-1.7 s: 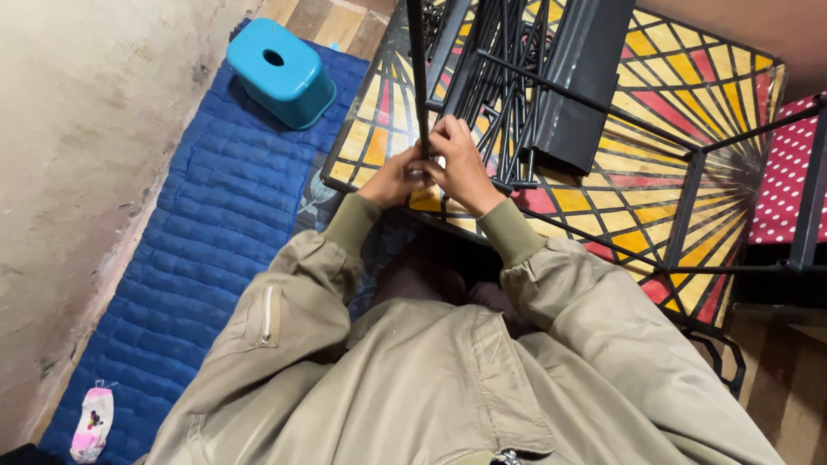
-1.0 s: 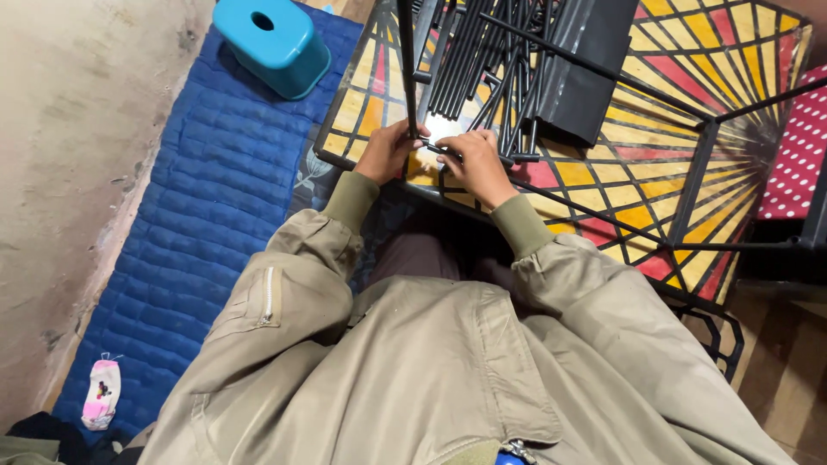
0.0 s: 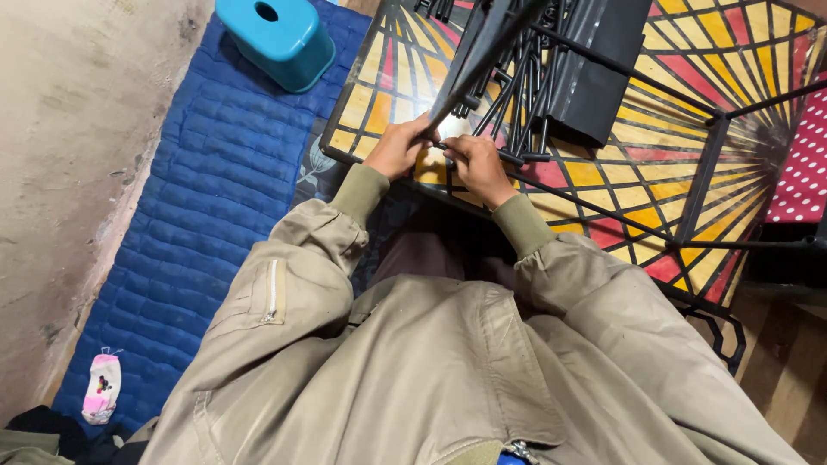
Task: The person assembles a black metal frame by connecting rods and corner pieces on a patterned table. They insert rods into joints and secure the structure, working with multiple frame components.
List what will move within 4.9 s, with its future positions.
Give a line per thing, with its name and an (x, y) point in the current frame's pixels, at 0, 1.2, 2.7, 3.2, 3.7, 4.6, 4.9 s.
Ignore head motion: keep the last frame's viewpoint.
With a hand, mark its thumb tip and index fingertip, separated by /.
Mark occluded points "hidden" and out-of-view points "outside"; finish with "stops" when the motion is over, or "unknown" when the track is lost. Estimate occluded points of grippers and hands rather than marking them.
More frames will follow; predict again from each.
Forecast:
black metal rack frame: (594, 78) (604, 61) (585, 52) (586, 51) (585, 51) (581, 60) (586, 52)
left hand: (424, 141)/(436, 131) (427, 137)/(434, 125) outside outside outside outside (456, 2)/outside
right hand: (446, 152)/(444, 143) (474, 119)/(475, 100) outside outside outside (496, 8)/outside (605, 50)/(615, 30)

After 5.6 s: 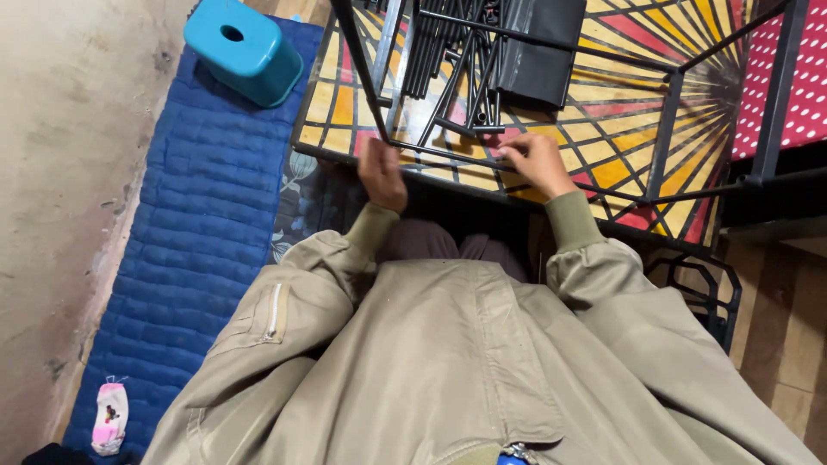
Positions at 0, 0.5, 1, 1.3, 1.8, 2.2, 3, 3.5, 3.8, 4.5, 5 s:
black metal rack frame: (536, 58) (551, 54) (551, 54) (547, 58) (536, 67) (535, 70) (540, 79) (538, 77) (533, 84) (524, 115) (513, 124)
bunch of black rack end pieces: (481, 52) (481, 52) (481, 52) (481, 52) (500, 22) (502, 23) (509, 26) (520, 11) (520, 11) (520, 11) outside
bunch of black rack end pieces: (459, 65) (459, 65) (475, 22) (468, 11) (477, 12) (482, 20) (484, 34) (463, 4) stops
left hand: (393, 149)/(391, 154) (472, 94)/(454, 92) (484, 81)/(482, 79) (495, 152)/(499, 98) (528, 133)/(534, 91) (520, 129)/(517, 112) (533, 114)/(510, 105) (515, 94)/(505, 85) (488, 87)/(496, 67) (478, 102)/(485, 101) (475, 108)/(472, 112)
right hand: (501, 150)/(503, 143) (497, 119)/(501, 119) (522, 92)/(532, 100) (578, 63)/(581, 48) (569, 69)/(571, 63) (571, 73)/(573, 66) (572, 81)/(573, 76) (571, 76)/(574, 71) (563, 81)/(565, 76) (533, 75)/(553, 56) (502, 75)/(539, 30)

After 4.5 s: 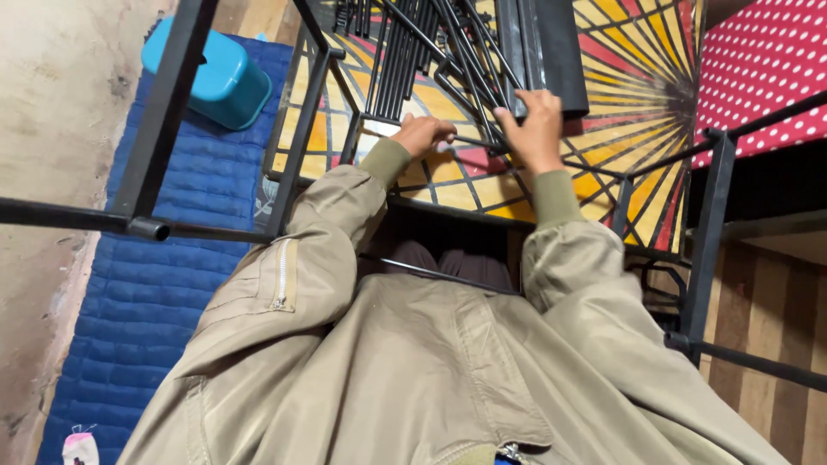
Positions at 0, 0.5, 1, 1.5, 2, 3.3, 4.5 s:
folded black fabric sheets: (540, 45) (540, 45) (534, 24) (520, 35) (520, 35) (520, 35) (564, 34)
bunch of black rack end pieces: (481, 58) (450, 18) outside outside outside outside outside
bunch of black rack end pieces: (442, 62) (442, 62) (442, 62) (442, 62) (442, 62) outside (548, 7)
left hand: (443, 138)/(450, 138) (439, 146)/(437, 151) (440, 145)/(439, 150) stops
right hand: (498, 114)/(517, 94) (466, 109)/(501, 63) (484, 51)/outside (541, 26)/outside (543, 14)/outside (531, 45)/(533, 24) (557, 109)/(556, 83)

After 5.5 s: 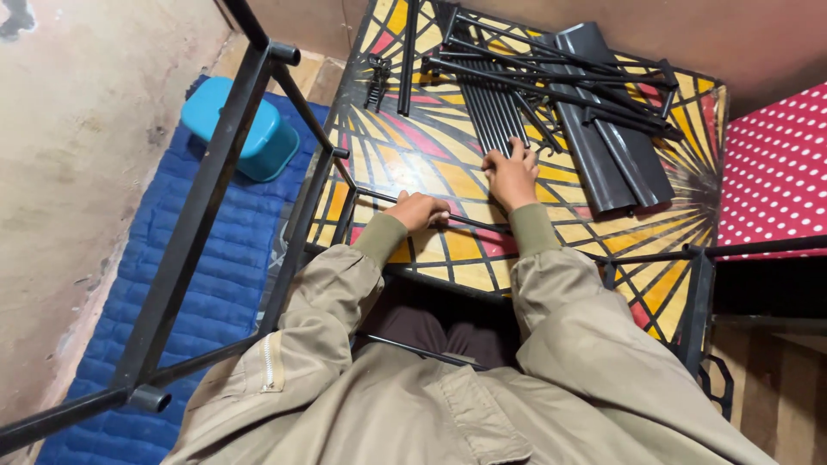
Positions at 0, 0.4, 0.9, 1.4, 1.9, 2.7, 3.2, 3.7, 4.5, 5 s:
black metal rack frame: (478, 223) (493, 216) (508, 194) (516, 178) (528, 169) (528, 221) (521, 223) (516, 221) (516, 201) (525, 208)
bundle of black rods: (488, 97) (501, 85) (559, 188) stops
left hand: (446, 215)/(445, 217) (459, 204)/(459, 204) (475, 182)/(474, 184) (483, 163)/(480, 170) (475, 189)/(484, 166) (374, 228)/(348, 202) (371, 230)/(356, 220) (372, 236)/(356, 229) (364, 246)/(354, 233) (369, 244)/(357, 227)
right hand: (488, 173)/(486, 166) (526, 155)/(527, 150) (538, 206)/(543, 200) (546, 188)/(547, 189) (546, 214)/(557, 189) (622, 343)/(618, 344) (643, 335)/(651, 327) (636, 329)/(643, 328) (627, 327)/(641, 317) (628, 330)/(643, 316)

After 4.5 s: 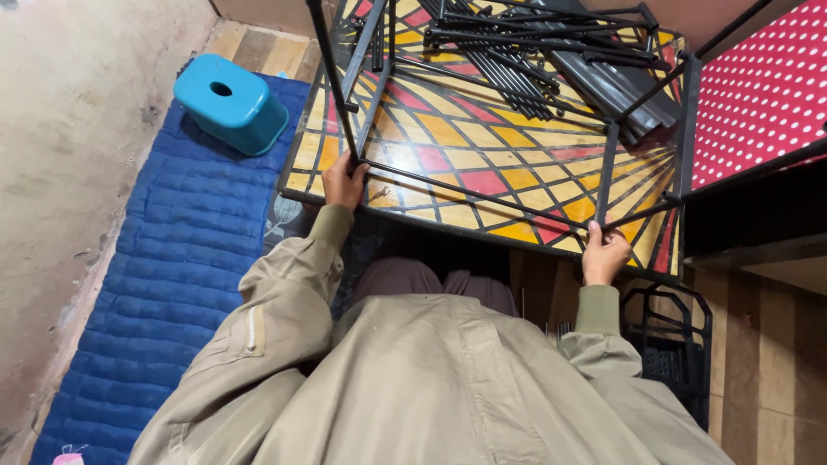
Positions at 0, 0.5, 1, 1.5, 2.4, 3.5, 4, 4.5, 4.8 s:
black metal rack frame: (491, 116) (499, 122) (500, 122) (498, 126) (498, 132) (495, 113) (500, 112) stops
left hand: (367, 165)/(357, 154) (370, 162)/(360, 148) (371, 164)/(362, 148) (374, 161)/(355, 134) (382, 172)/(341, 140) (385, 108)/(371, 113) (375, 99)/(372, 117) (381, 103)/(382, 102) (385, 99)/(385, 98)
right hand: (594, 223)/(606, 216) (595, 228)/(608, 217) (596, 229)/(605, 220) (590, 230)/(612, 216) (596, 229)/(625, 226) (603, 171)/(612, 176) (621, 163)/(615, 177) (608, 165)/(612, 161) (609, 165)/(614, 164)

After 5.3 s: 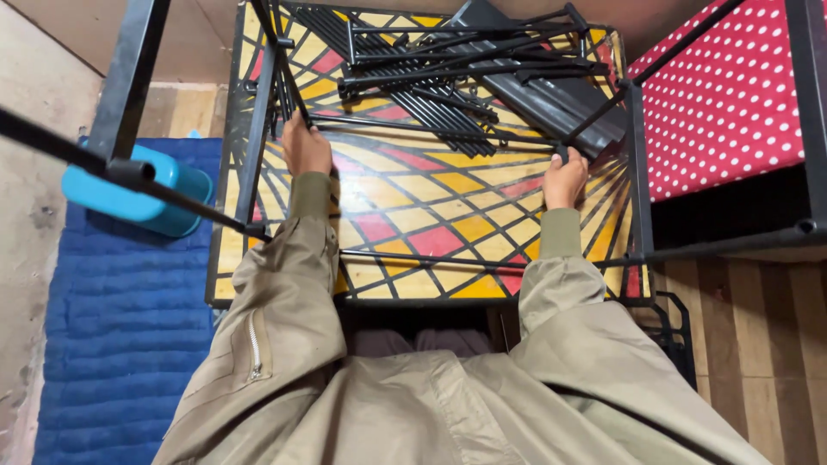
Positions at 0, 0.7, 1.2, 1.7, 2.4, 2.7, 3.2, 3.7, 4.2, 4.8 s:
pair of thin black rods: hidden hidden hidden hidden hidden hidden (364, 80) (354, 68) (395, 107) (428, 167)
left hand: (313, 128)/(299, 112) (332, 134)/(295, 109) (387, 214)/(388, 199) (412, 210)/(409, 190) (390, 165)/(389, 132) (391, 160)/(389, 130) (391, 163)/(387, 129) (388, 160)/(384, 123) (388, 143)/(368, 113) (348, 110)/(347, 98)
right hand: (557, 156)/(569, 148) (524, 175)/(556, 154) (488, 194)/(490, 191) (459, 192)/(453, 177) (416, 127)/(418, 122) (412, 132)/(418, 116) (416, 121)/(420, 112) (397, 90)/(403, 83) (462, 151)/(466, 149) (499, 217)/(492, 213)

